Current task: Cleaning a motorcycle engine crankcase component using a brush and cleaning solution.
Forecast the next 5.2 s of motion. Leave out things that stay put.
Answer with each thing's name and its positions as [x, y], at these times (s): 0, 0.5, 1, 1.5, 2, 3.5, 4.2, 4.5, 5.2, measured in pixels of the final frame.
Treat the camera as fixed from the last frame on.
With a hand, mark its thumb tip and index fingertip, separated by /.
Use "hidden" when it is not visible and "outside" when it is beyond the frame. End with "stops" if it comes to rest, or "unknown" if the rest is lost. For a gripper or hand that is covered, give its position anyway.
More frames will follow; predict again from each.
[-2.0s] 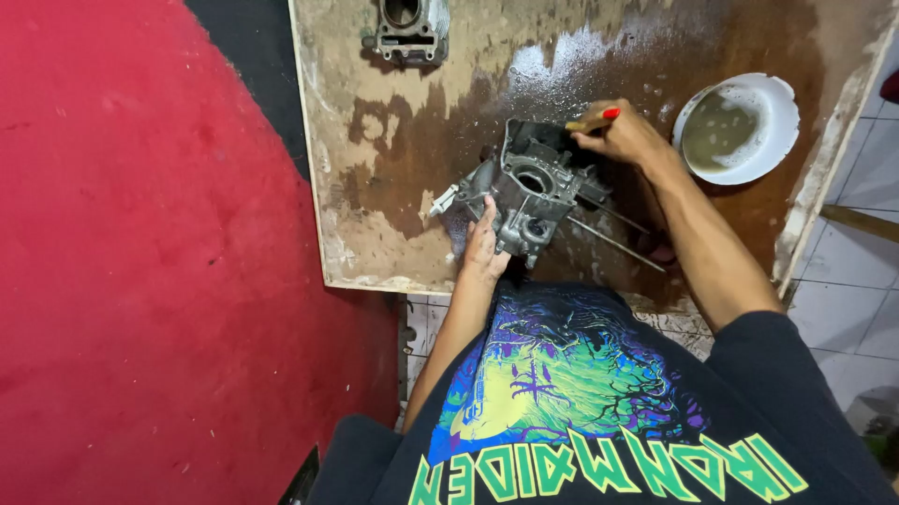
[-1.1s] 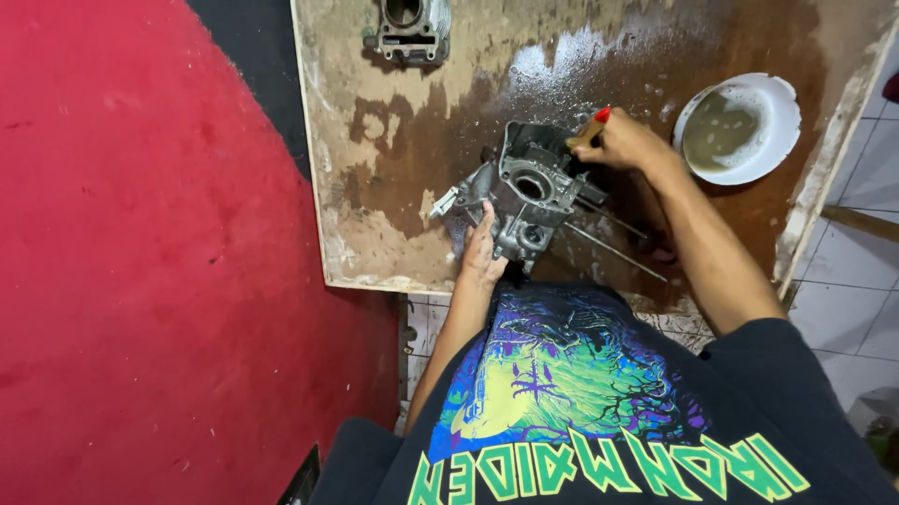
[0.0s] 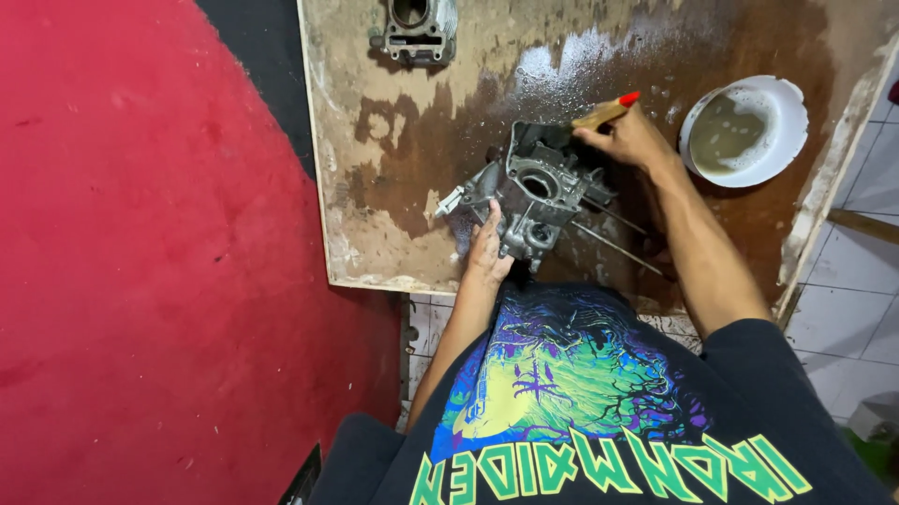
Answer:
yellow paintbrush with red tip: [593, 118] [592, 119] [596, 114] [570, 107] [556, 116] [532, 119] [606, 91] [645, 135] [622, 142]
left hand: [496, 204]/[503, 195] [494, 205]/[502, 197] [493, 206]/[501, 194] [495, 206]/[499, 195] [496, 205]/[502, 196] [497, 211]/[504, 199] [491, 213]/[501, 204] [489, 213]/[503, 204] [520, 233]/[489, 222]
right hand: [578, 137]/[577, 125] [578, 135]/[578, 124] [583, 130]/[582, 121] [565, 123]/[571, 118] [548, 134]/[544, 126] [525, 136]/[538, 141] [585, 98]/[588, 99] [630, 127]/[622, 133] [613, 139]/[605, 156]

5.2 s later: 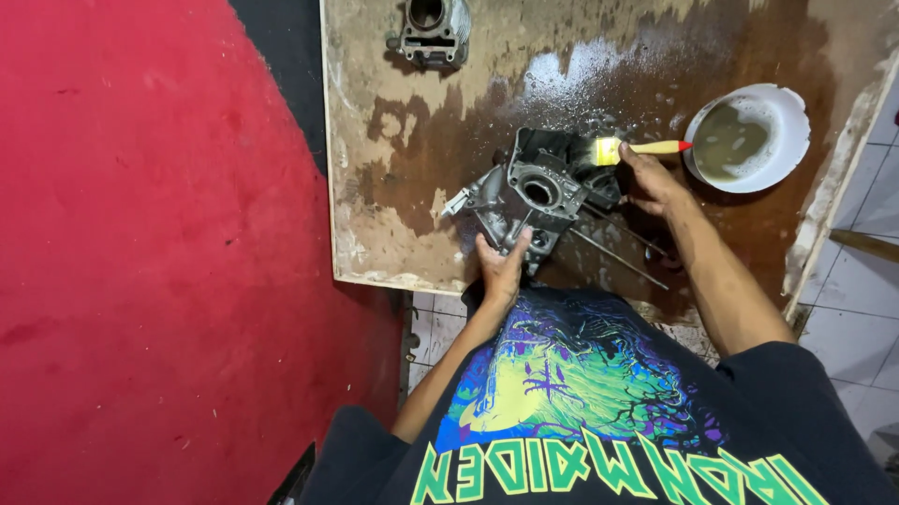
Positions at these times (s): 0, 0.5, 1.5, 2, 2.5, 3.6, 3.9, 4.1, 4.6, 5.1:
grey metal engine crankcase: [539, 196] [553, 196] [575, 157] [570, 158] [571, 154] [556, 157] [543, 151] [541, 156] [553, 160] [542, 163]
yellow paintbrush with red tip: [628, 149] [655, 218] [666, 214] [678, 173] [671, 183] [774, 153] [777, 149] [774, 153] [782, 160] [800, 188]
left hand: [527, 232]/[496, 221] [499, 190]/[482, 183] [520, 85]/[533, 79] [511, 71]/[510, 84] [597, 178]/[558, 146] [562, 170]/[561, 147] [539, 152]/[545, 140] [540, 164]/[545, 142] [552, 171]/[554, 142] [537, 170]/[542, 145]
right hand: [619, 145]/[611, 162] [653, 211]/[626, 221] [662, 199]/[642, 193] [673, 161]/[626, 154] [671, 174]/[653, 171] [764, 146]/[771, 155] [759, 150]/[772, 150] [754, 155]/[771, 155] [774, 159]/[782, 149] [800, 172]/[809, 161]

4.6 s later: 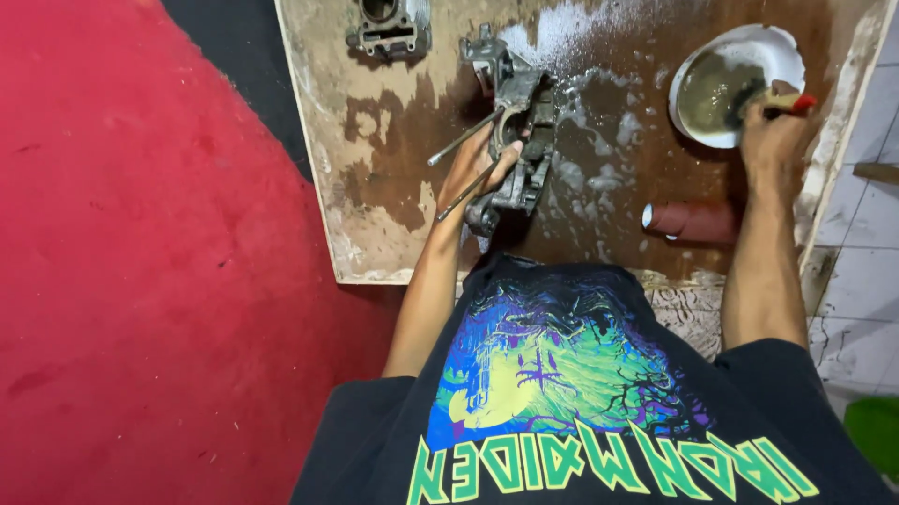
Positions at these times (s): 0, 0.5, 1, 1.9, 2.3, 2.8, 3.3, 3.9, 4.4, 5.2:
yellow paintbrush with red tip: [771, 105] [795, 133] [708, 142] [561, 149] [566, 146] [572, 150] [573, 150] [581, 134] [578, 144] [576, 133]
right hand: [762, 106]/[770, 93] [793, 116]/[802, 103] [695, 132]/[702, 117] [546, 151]/[545, 131] [550, 147]/[550, 130] [562, 147]/[559, 130] [564, 153]/[561, 136] [571, 142]/[574, 134] [564, 147]/[566, 134] [564, 133]/[563, 133]

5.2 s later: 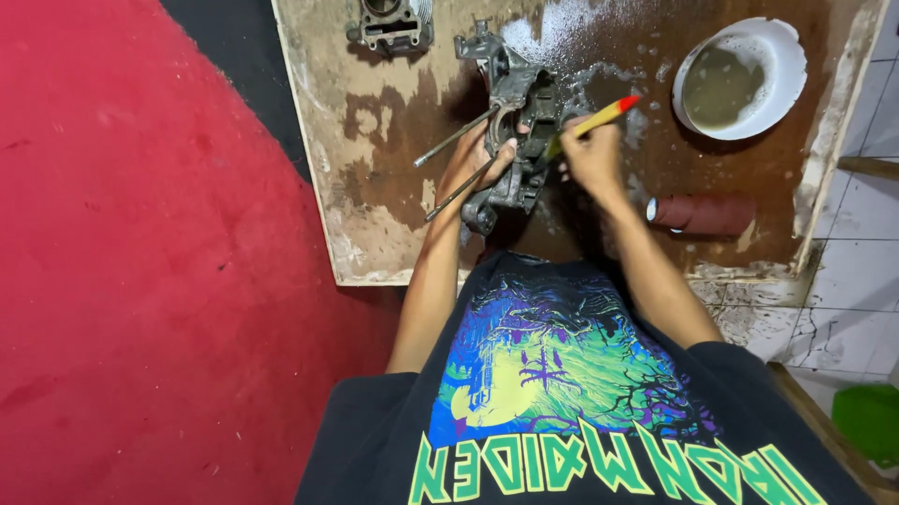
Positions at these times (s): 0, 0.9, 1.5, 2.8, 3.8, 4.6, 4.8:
yellow paintbrush with red tip: [582, 129] [579, 137] [575, 136] [589, 152] [577, 157] [582, 156] [590, 149]
left hand: [513, 148]/[518, 120] [513, 147]/[518, 121] [511, 148]/[519, 130] [507, 147]/[513, 122] [522, 142]/[522, 106] [539, 147]/[528, 109] [538, 145]/[527, 109]
right hand: [570, 129]/[569, 129] [560, 137]/[562, 139] [565, 140]/[564, 138] [579, 153]/[582, 150] [565, 156]/[562, 141] [570, 145]/[575, 133] [576, 159]/[573, 148]

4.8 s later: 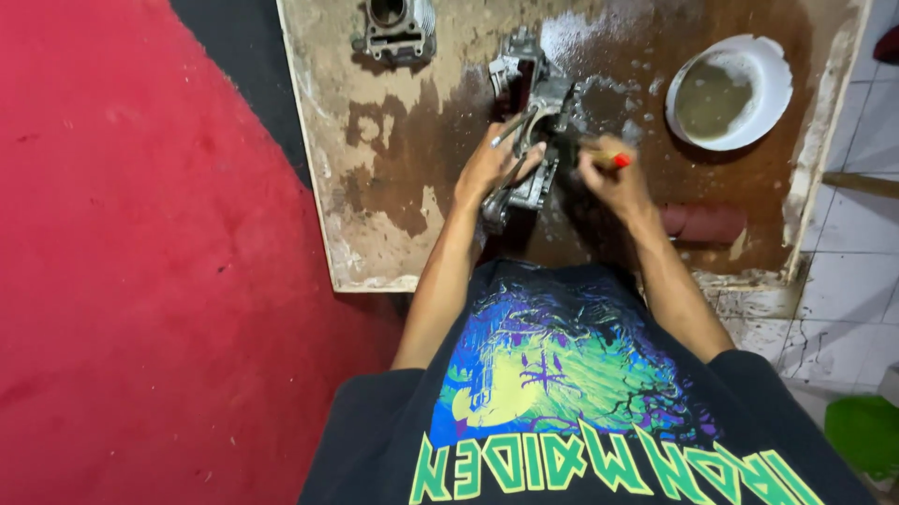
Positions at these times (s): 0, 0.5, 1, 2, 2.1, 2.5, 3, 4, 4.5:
yellow paintbrush with red tip: [591, 154] [587, 149] [579, 153] [573, 156] [570, 151] [585, 141] [580, 128] [573, 121] [589, 106]
left hand: [541, 150]/[531, 114] [531, 151]/[532, 116] [523, 152]/[527, 119] [518, 151]/[525, 125] [518, 150]/[525, 128] [519, 154]/[522, 130] [525, 149]/[519, 123] [518, 146]/[508, 134] [518, 142]/[508, 129]
right hand: [578, 164]/[575, 153] [578, 154]/[576, 140] [571, 154]/[574, 147] [561, 152]/[564, 139] [557, 150]/[560, 135] [578, 133]/[584, 119] [555, 119]/[556, 105] [541, 118]/[538, 112] [562, 96]/[557, 89]

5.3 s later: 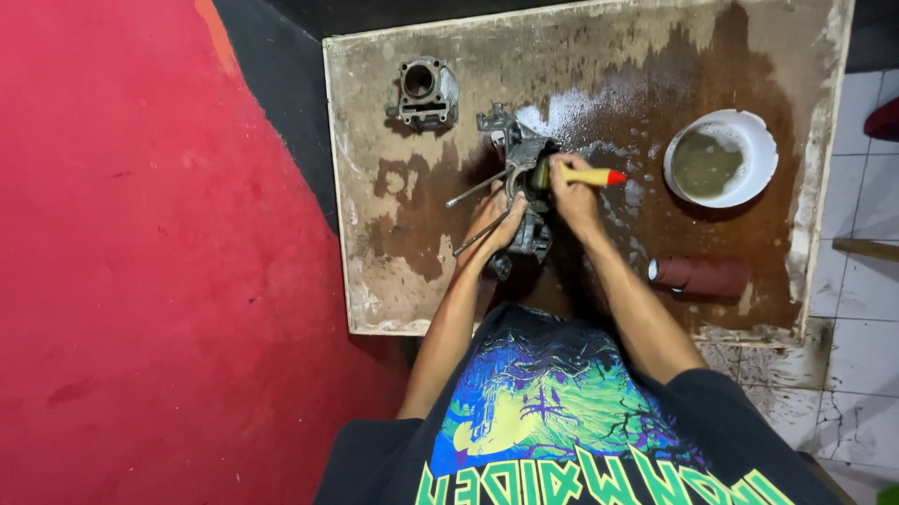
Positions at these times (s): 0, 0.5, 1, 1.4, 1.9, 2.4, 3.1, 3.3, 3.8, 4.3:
grey metal engine crankcase: [525, 191] [524, 191] [523, 195] [522, 195] [522, 192] [520, 196] [512, 191] [512, 192] [506, 195] [522, 190]
yellow paintbrush with red tip: [570, 175] [654, 160] [737, 177] [719, 181] [652, 195] [574, 173] [570, 226] [567, 219] [562, 222] [560, 235]
left hand: [521, 194]/[511, 185] [515, 195]/[507, 184] [514, 200]/[507, 185] [515, 201]/[509, 188] [511, 198]/[507, 183] [511, 196]/[508, 178] [486, 213]/[479, 193] [487, 219]/[490, 226] [517, 215]/[504, 185] [544, 209]/[527, 179]
right hand: [553, 163]/[550, 159] [635, 148]/[638, 146] [734, 160]/[738, 161] [703, 173]/[712, 171] [626, 192]/[630, 178] [558, 166]/[562, 166] [542, 207]/[545, 198] [543, 202]/[546, 195] [539, 204]/[543, 195] [549, 218]/[551, 215]

